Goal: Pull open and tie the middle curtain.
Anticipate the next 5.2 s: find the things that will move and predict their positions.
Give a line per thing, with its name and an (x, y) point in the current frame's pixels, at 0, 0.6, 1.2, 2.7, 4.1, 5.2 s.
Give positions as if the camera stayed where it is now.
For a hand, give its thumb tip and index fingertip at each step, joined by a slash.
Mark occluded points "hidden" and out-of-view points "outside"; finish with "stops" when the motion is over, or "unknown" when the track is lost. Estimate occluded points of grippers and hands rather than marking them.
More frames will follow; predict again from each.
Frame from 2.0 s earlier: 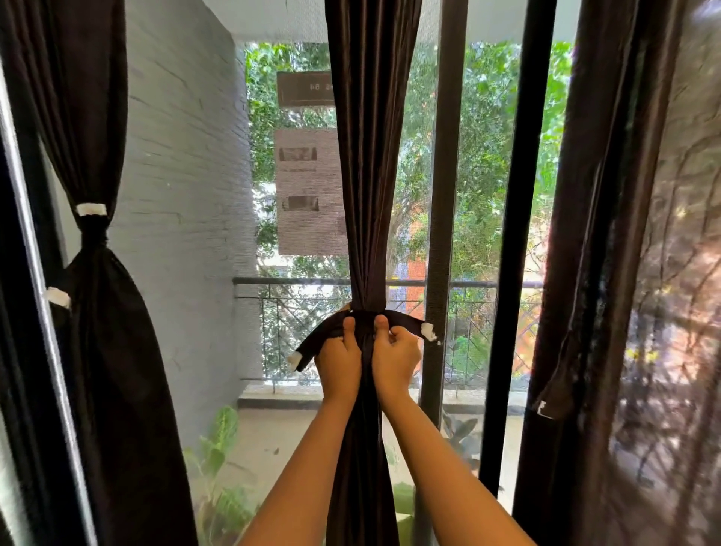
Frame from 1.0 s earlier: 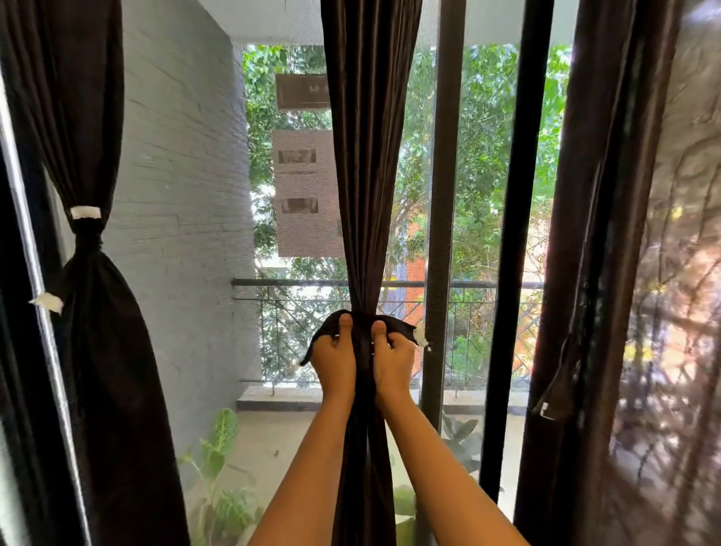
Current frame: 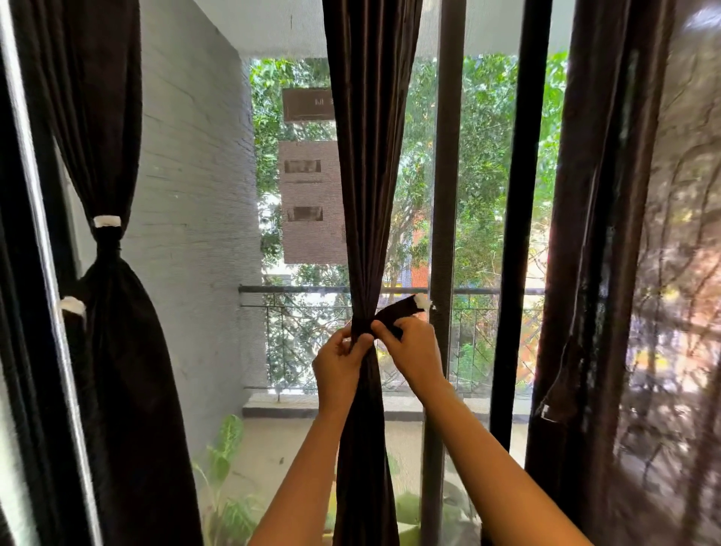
dark brown curtain: (365, 270) (364, 272) (364, 268) (373, 270) (381, 265) (383, 255)
dark tieback strap with white ends: (367, 324) (368, 324) (371, 316) (373, 332) (387, 329) (386, 321)
left hand: (374, 331)/(366, 330) (374, 342)/(354, 320) (361, 322)/(363, 341) (371, 330)/(367, 329) (392, 321)/(382, 305) (389, 289)/(394, 286)
right hand: (374, 321)/(393, 345) (377, 313)/(400, 343) (397, 316)/(400, 318) (372, 325)/(368, 327) (377, 355)/(398, 357) (386, 378)/(396, 371)

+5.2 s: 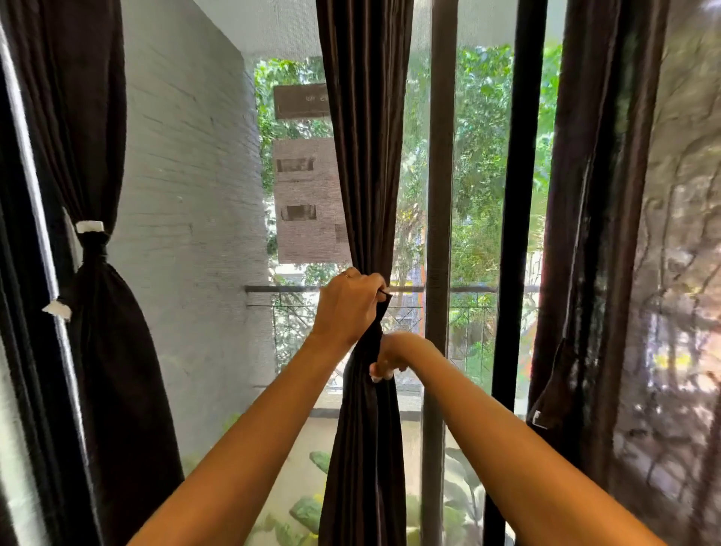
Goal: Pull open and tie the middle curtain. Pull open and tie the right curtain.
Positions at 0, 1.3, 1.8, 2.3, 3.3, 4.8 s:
dark brown curtain: (371, 257) (595, 60) stops
dark tieback strap with white ends: (374, 324) (362, 311) stops
dark brown curtain: (636, 270) (636, 270) (636, 270) (636, 270) outside outside
left hand: (375, 292)/(380, 289) (495, 353)/(485, 329) (629, 283)/(579, 254) (661, 212)/(613, 179) (651, 111)/(633, 122) (639, 99)/(621, 102)
right hand: (375, 383)/(386, 375) (603, 339)/(598, 343) outside outside outside outside

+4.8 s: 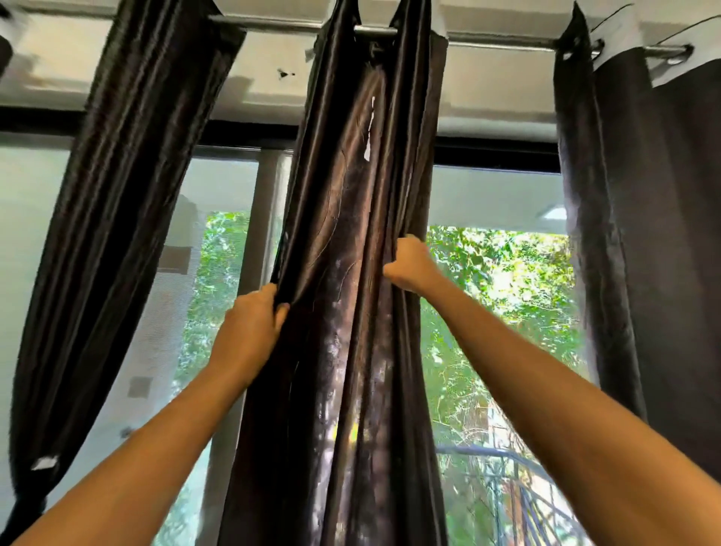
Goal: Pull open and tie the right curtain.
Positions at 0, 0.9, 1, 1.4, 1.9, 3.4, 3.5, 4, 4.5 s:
dark brown curtain: (347, 304) (291, 285) (299, 290) (319, 327) (315, 384) (298, 456) (295, 459) (277, 467) (276, 467)
left hand: (284, 299)/(274, 299) (272, 314)/(274, 310) (287, 329)/(290, 323) (297, 365)/(303, 359) (296, 417)/(298, 415) outside outside outside outside
right hand: (388, 268)/(397, 268) (297, 277)/(304, 271) (314, 296)/(313, 295) (334, 364)/(327, 364) (322, 442)/(312, 446) outside outside outside outside

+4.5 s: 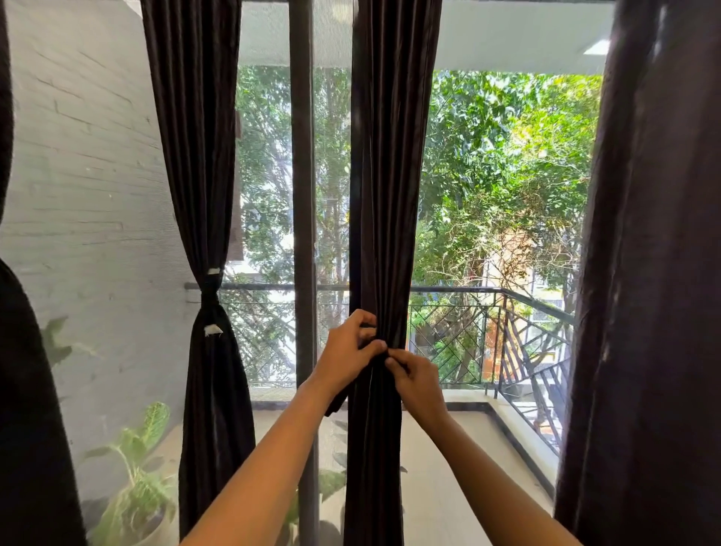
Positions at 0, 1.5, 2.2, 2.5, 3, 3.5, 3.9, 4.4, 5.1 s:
dark brown curtain: (383, 265) (387, 264) (385, 264) (383, 264) (383, 264) (384, 266) (389, 268) (389, 276) (395, 278)
dark tieback strap with white ends: (337, 402) (337, 402) (367, 378) (397, 341) (394, 335) (388, 339) (395, 337) (399, 344) (396, 347)
left hand: (382, 341)/(376, 324) (386, 334)/(379, 324) (386, 341)/(394, 325) (389, 341)/(388, 327) (387, 326)/(381, 314) (385, 336)/(390, 342) (379, 334)/(391, 355) (382, 339)/(392, 361) (378, 338)/(390, 364)
right hand: (388, 360)/(381, 352) (394, 368)/(391, 328) (390, 362)/(388, 333) (404, 335)/(391, 362) (392, 335)/(388, 354) (392, 336)/(392, 354) (411, 330)/(394, 349) (415, 336)/(404, 365) (414, 335)/(400, 362)

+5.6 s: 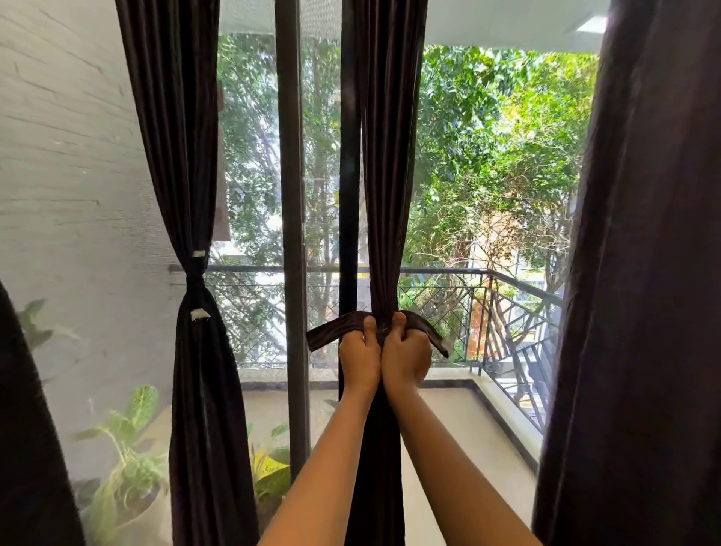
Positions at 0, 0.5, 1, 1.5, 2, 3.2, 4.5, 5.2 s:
dark brown curtain: (385, 259) (378, 256) (383, 261) (383, 258) (386, 255) (382, 254) (376, 255) (366, 253)
dark tieback strap with white ends: (384, 323) (373, 329) (380, 327) (381, 327) (387, 328) (386, 325) (375, 324) (366, 321)
left hand: (367, 315)/(379, 344) (353, 321)/(366, 342) (362, 313)/(368, 340) (366, 315)/(357, 326) (369, 317)/(378, 353) (393, 335)/(370, 311) (377, 323)/(375, 334) (373, 328)/(376, 347)
right hand: (404, 311)/(387, 338) (392, 321)/(380, 338) (397, 321)/(384, 339) (395, 318)/(382, 337) (397, 318)/(389, 338) (391, 310)/(387, 317) (377, 334)/(383, 351) (374, 312)/(367, 333)

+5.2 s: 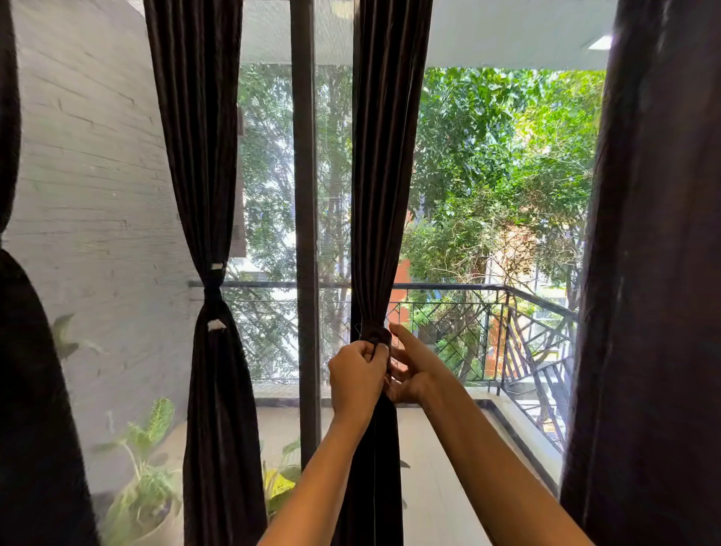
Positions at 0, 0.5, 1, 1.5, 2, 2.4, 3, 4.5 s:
dark brown curtain: (375, 268) (379, 269) (386, 272) (388, 271) (389, 268) (390, 270) (383, 271) (396, 258)
dark tieback strap with white ends: (375, 335) (376, 339) (382, 346) (383, 344) (384, 342) (388, 337) (385, 332) (396, 304)
left hand: (382, 342)/(385, 361) (378, 351)/(375, 376) (378, 356)/(383, 373) (382, 357)/(379, 377) (385, 355)/(385, 376) (387, 349)/(388, 367) (382, 352)/(382, 371) (476, 326)/(461, 311)
right hand: (383, 326)/(376, 347) (381, 309)/(366, 335) (374, 338)/(371, 346) (391, 348)/(390, 353) (401, 332)/(399, 336) (405, 326)/(408, 318) (389, 290)/(396, 279) (497, 301)/(496, 298)

